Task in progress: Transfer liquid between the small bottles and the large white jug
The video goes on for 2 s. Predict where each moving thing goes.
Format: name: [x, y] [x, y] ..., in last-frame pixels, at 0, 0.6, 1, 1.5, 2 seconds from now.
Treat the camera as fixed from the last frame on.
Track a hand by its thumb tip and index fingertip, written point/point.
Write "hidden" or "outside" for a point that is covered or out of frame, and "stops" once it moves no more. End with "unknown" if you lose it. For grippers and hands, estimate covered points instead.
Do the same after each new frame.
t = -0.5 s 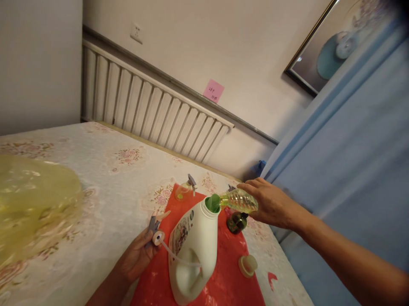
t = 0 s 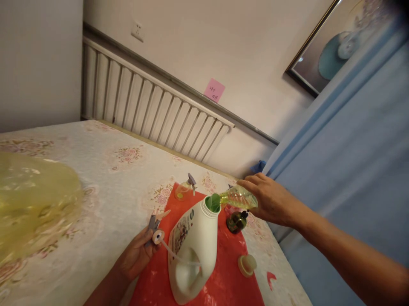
small ribbed yellow bottle: [241, 199] [237, 197] [235, 196] [238, 204] [245, 247]
gray spray head with tube: [156, 231] [156, 231] [156, 231] [148, 231] [172, 212]
left hand: [155, 229]/[160, 219] [155, 229]/[160, 218] [155, 229]/[160, 219] [150, 230]/[151, 214] [178, 218]/[171, 209]
right hand: [252, 205]/[236, 185] [249, 201]/[231, 184] [249, 201]/[231, 185] [245, 212]/[236, 190] [251, 262]/[244, 230]

